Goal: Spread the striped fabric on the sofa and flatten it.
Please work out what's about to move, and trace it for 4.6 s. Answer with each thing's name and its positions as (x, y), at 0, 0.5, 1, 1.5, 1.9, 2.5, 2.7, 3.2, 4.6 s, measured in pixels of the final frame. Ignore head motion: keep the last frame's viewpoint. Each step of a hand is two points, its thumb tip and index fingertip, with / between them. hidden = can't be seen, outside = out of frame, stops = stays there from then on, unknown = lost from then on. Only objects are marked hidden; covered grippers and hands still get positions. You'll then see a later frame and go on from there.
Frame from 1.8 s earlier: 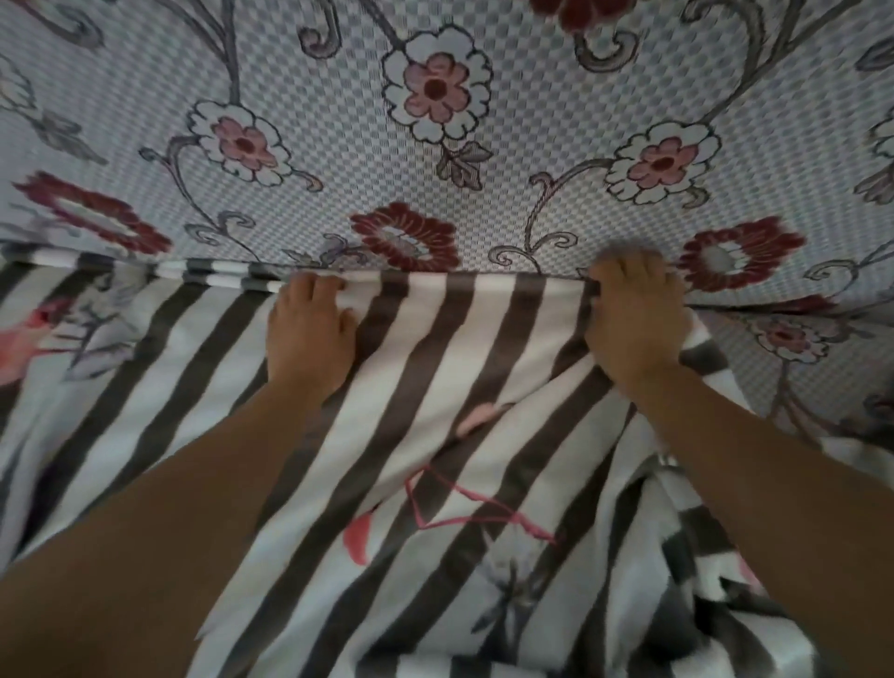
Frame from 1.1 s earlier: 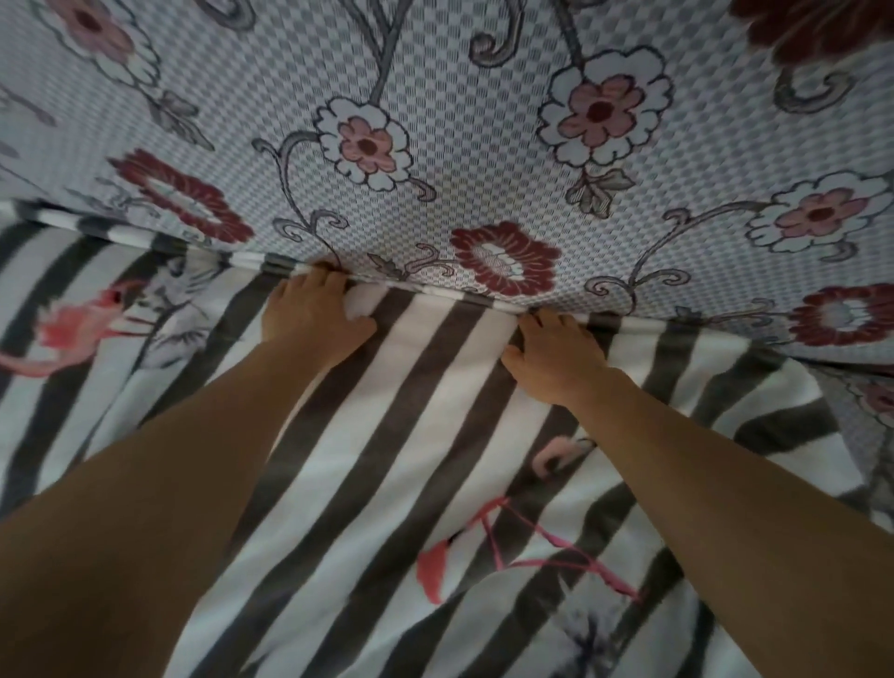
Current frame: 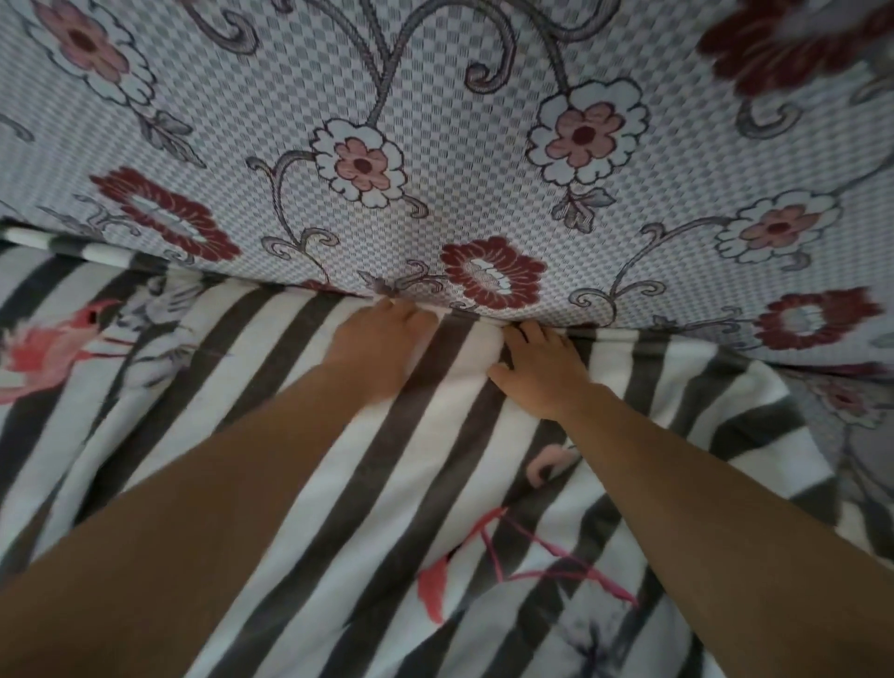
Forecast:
grey and white striped flamingo blanket: (433, 475) (473, 532) (487, 662) outside outside outside outside outside outside
left hand: (398, 349)/(425, 311) (411, 419)/(447, 349) outside outside outside outside outside outside outside
right hand: (491, 360)/(505, 321) (514, 402)/(509, 346) outside outside outside outside outside outside outside

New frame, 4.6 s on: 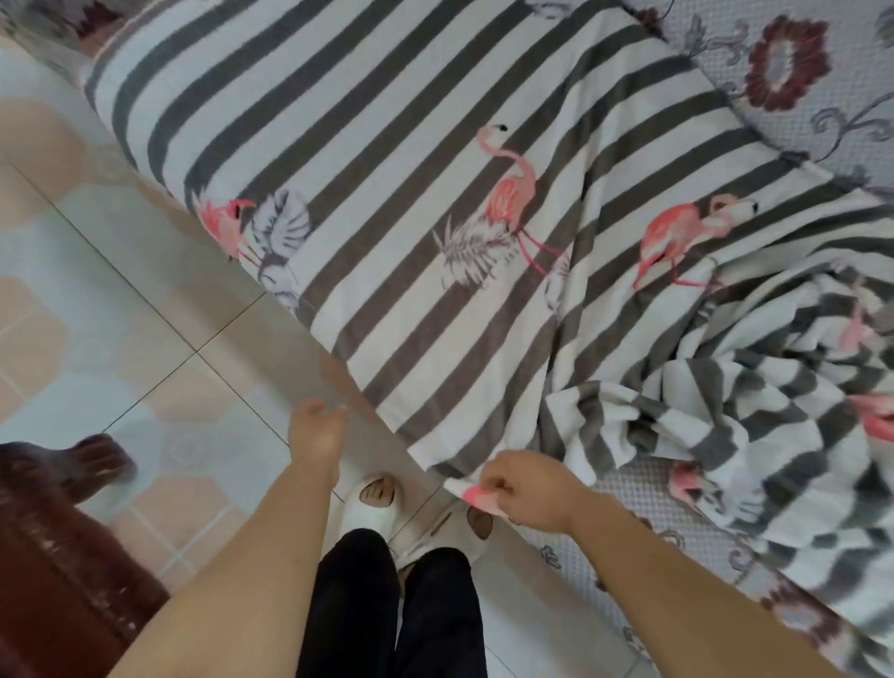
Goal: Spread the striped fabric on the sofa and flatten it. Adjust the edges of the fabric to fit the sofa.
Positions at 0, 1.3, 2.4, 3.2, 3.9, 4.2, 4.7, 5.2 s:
grey and white striped flamingo blanket: (559, 259) (705, 330) (691, 316) (763, 370) (802, 375) (763, 371) (844, 443) (867, 425)
left hand: (345, 408)/(329, 407) (758, 505)/(804, 478) outside (815, 503)/(811, 485) outside outside outside/(880, 379) outside
right hand: (488, 487)/(491, 498) (862, 506)/(884, 458) outside outside outside outside outside outside

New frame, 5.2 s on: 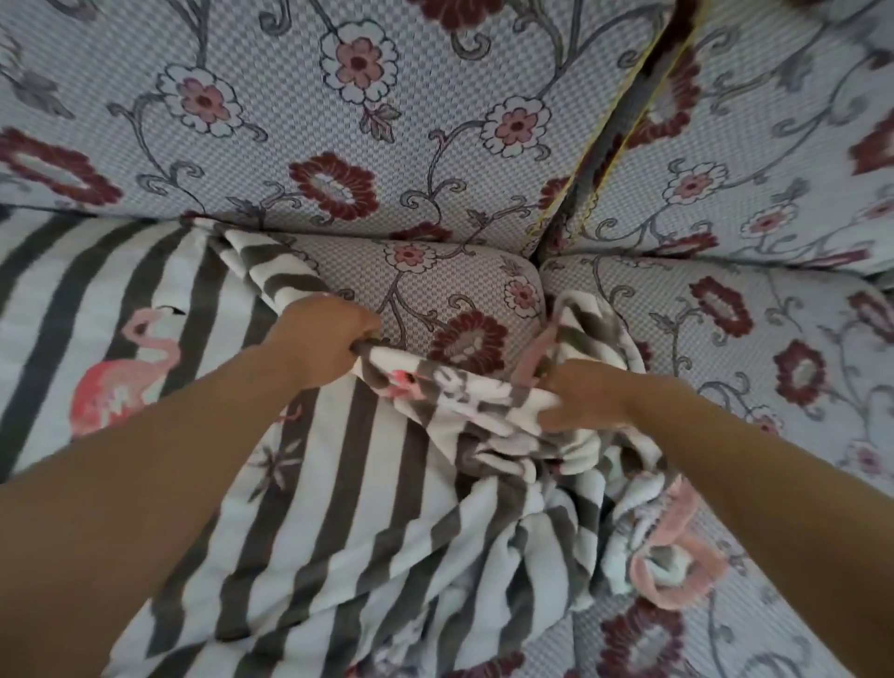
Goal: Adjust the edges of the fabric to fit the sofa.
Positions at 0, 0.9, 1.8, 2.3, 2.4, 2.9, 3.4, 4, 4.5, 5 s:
grey and white striped flamingo blanket: (342, 468) (417, 392) (680, 356) (779, 432) (787, 451) (757, 478) (668, 446) (608, 518) (659, 559) (620, 578)
left hand: (346, 343)/(356, 342) (549, 389)/(537, 350) (754, 387)/(753, 371) (872, 249)/(862, 250) outside/(889, 248) outside (753, 559)/(735, 527) outside/(624, 616) outside outside
right hand: (535, 423)/(537, 395) (637, 402)/(662, 397) (886, 426)/outside (883, 509)/(856, 506) outside outside (840, 534)/(824, 532) outside outside outside

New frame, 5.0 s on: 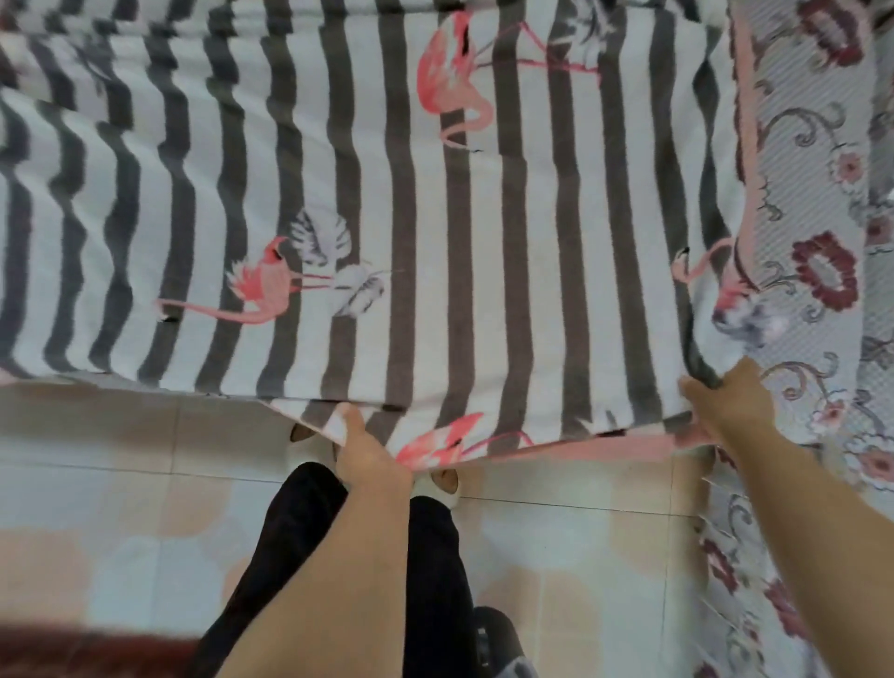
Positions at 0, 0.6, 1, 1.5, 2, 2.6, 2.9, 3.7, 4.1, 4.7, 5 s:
grey and white striped flamingo blanket: (363, 210) (260, 233) (257, 218) (417, 205) (552, 201) (677, 221) (636, 341) (564, 253) (478, 122) (490, 139) (492, 80)
left hand: (351, 395)/(360, 420) (250, 414)/(220, 410) (266, 380)/(264, 362) (559, 351)/(574, 334) (657, 334)/(683, 303) (726, 285)/(786, 274) (803, 299)/(822, 296) (700, 192)/(720, 178) (542, 6)/outside (551, 14)/outside (528, 93)/(513, 100)
right hand: (677, 388)/(705, 385) (411, 387)/(395, 355) (439, 360)/(428, 348) (674, 413)/(678, 395) (744, 432)/(744, 440) (751, 399)/(770, 400) (801, 447)/(798, 440) (754, 322)/(768, 304) (690, 91)/(710, 77) (645, 84)/(649, 80) outside/(672, 0)

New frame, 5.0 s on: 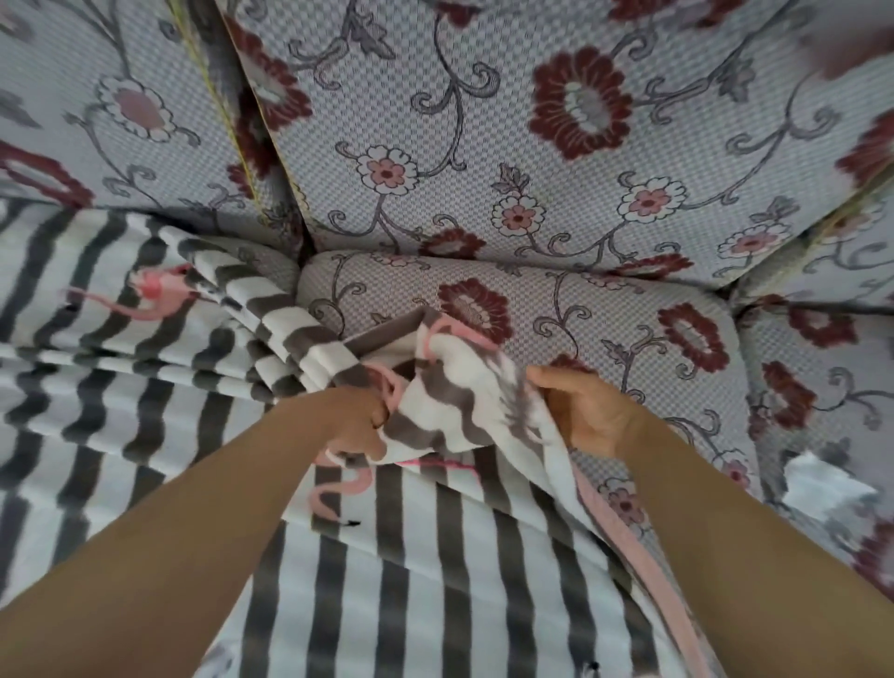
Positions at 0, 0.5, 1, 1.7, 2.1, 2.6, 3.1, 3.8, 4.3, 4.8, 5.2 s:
grey and white striped flamingo blanket: (321, 468) (318, 485) (362, 455) (423, 488) (414, 504) (398, 537) (455, 416) (472, 388) (472, 370) (455, 373) (402, 366)
left hand: (375, 454)/(371, 439) (376, 398)/(387, 329) (381, 332)/(389, 312) (445, 312)/(453, 241) (439, 423)/(458, 391) (446, 289)/(444, 282) (501, 241)/(503, 238) (466, 269)/(462, 257) (486, 269)/(478, 250) (497, 277)/(492, 252) (376, 276)/(373, 247)
right hand: (521, 380)/(501, 396) (457, 406)/(435, 371) (676, 367)/(726, 358) (656, 484)/(665, 462) (700, 448)/(726, 404) (848, 447)/(829, 440) (770, 297)/(765, 289) (644, 298)/(652, 310) (681, 282)/(672, 287) (612, 289)/(623, 275) (479, 286)/(478, 266)

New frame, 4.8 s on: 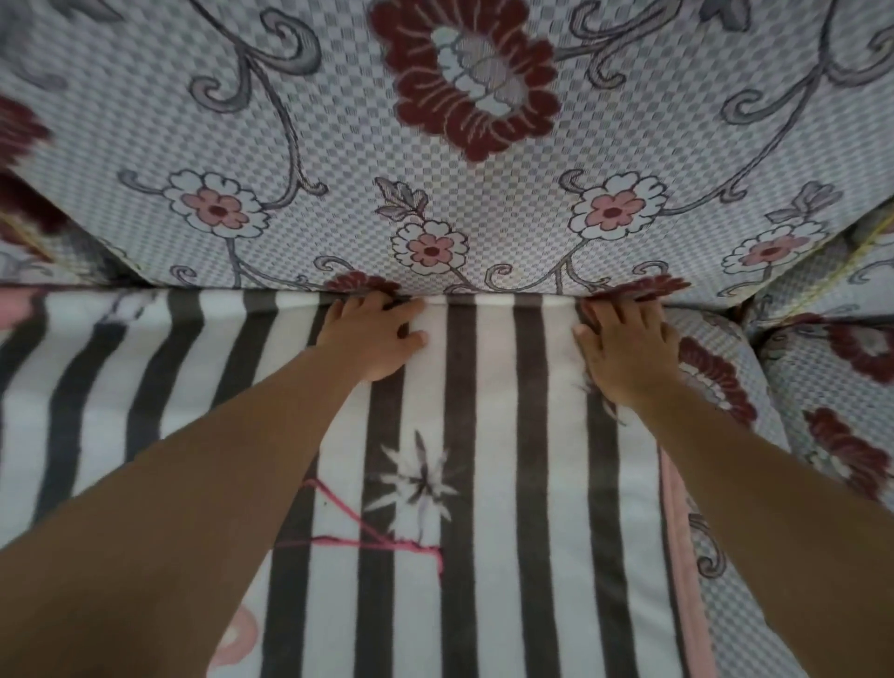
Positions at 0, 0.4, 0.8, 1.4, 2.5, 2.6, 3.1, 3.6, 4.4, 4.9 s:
grey and white striped flamingo blanket: (377, 468) (289, 479) (230, 445) (16, 453) outside outside outside outside outside outside
left hand: (423, 329)/(418, 294) (245, 351)/(244, 308) (214, 328)/(211, 299) outside outside outside outside outside outside outside
right hand: (583, 329)/(597, 306) (386, 353)/(389, 320) (262, 330)/(291, 302) outside outside/(29, 322) outside/(30, 318) outside outside outside outside

